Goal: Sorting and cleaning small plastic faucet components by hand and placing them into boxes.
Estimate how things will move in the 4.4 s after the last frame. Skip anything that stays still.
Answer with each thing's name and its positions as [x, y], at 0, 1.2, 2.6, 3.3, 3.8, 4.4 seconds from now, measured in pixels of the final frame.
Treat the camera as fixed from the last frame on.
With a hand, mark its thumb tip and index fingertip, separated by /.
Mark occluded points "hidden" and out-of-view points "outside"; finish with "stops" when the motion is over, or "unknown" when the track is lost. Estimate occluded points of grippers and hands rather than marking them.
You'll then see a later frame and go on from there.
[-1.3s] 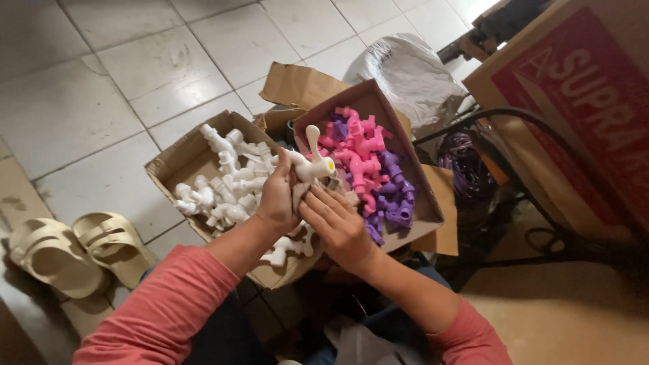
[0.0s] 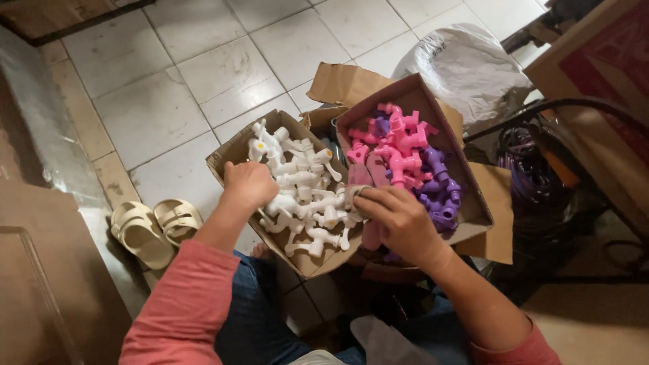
white plastic faucet with yellow dot: hidden [335, 153] [353, 197] [356, 201] [357, 208] [348, 200]
pinkish cleaning cloth: [367, 203] [358, 173] [371, 176] [375, 180] [369, 191] [371, 193]
left hand: [270, 184]/[263, 184] [314, 141]/[320, 151] [359, 159]/[377, 174] [356, 164]/[367, 203] [348, 165]/[372, 189] [328, 149]/[359, 192]
right hand: [375, 204]/[352, 200] [334, 213]/[320, 201] [357, 209]/[361, 182] [386, 170]/[375, 168] [370, 187]/[363, 178] [388, 191]/[375, 180]

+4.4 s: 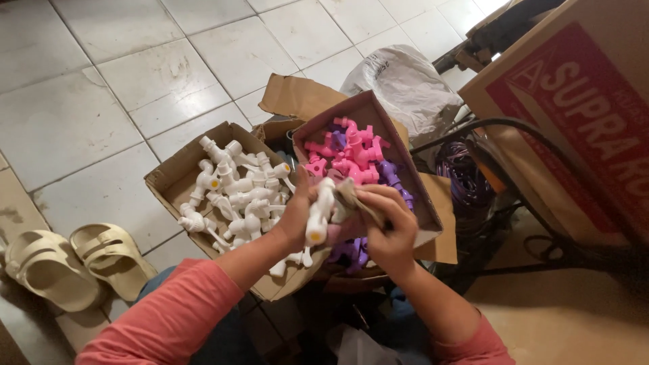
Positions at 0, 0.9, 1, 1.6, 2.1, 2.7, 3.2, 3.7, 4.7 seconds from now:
white plastic faucet with yellow dot: [320, 215] [305, 194] [310, 198] [300, 191] [308, 196] [300, 190] [298, 194] [309, 182] [189, 159]
pinkish cleaning cloth: [348, 208] [314, 225] [308, 229] [301, 230] [317, 228] [309, 234] [322, 230] [317, 215] [322, 230]
left hand: [297, 164]/[330, 206] [298, 165]/[317, 193] [305, 167]/[321, 198] [298, 156]/[317, 191] [307, 164]/[320, 193] [291, 159]/[312, 191] [300, 163]/[315, 189] [295, 157]/[317, 179] [190, 137]/[166, 131]
right hand: [363, 205]/[352, 195] [332, 228]/[308, 227] [322, 249]/[299, 236] [321, 267]/[297, 243] [332, 252]/[311, 232] [322, 229]/[301, 226] [342, 226]/[317, 217] [319, 230]/[306, 214] [326, 240]/[304, 232]

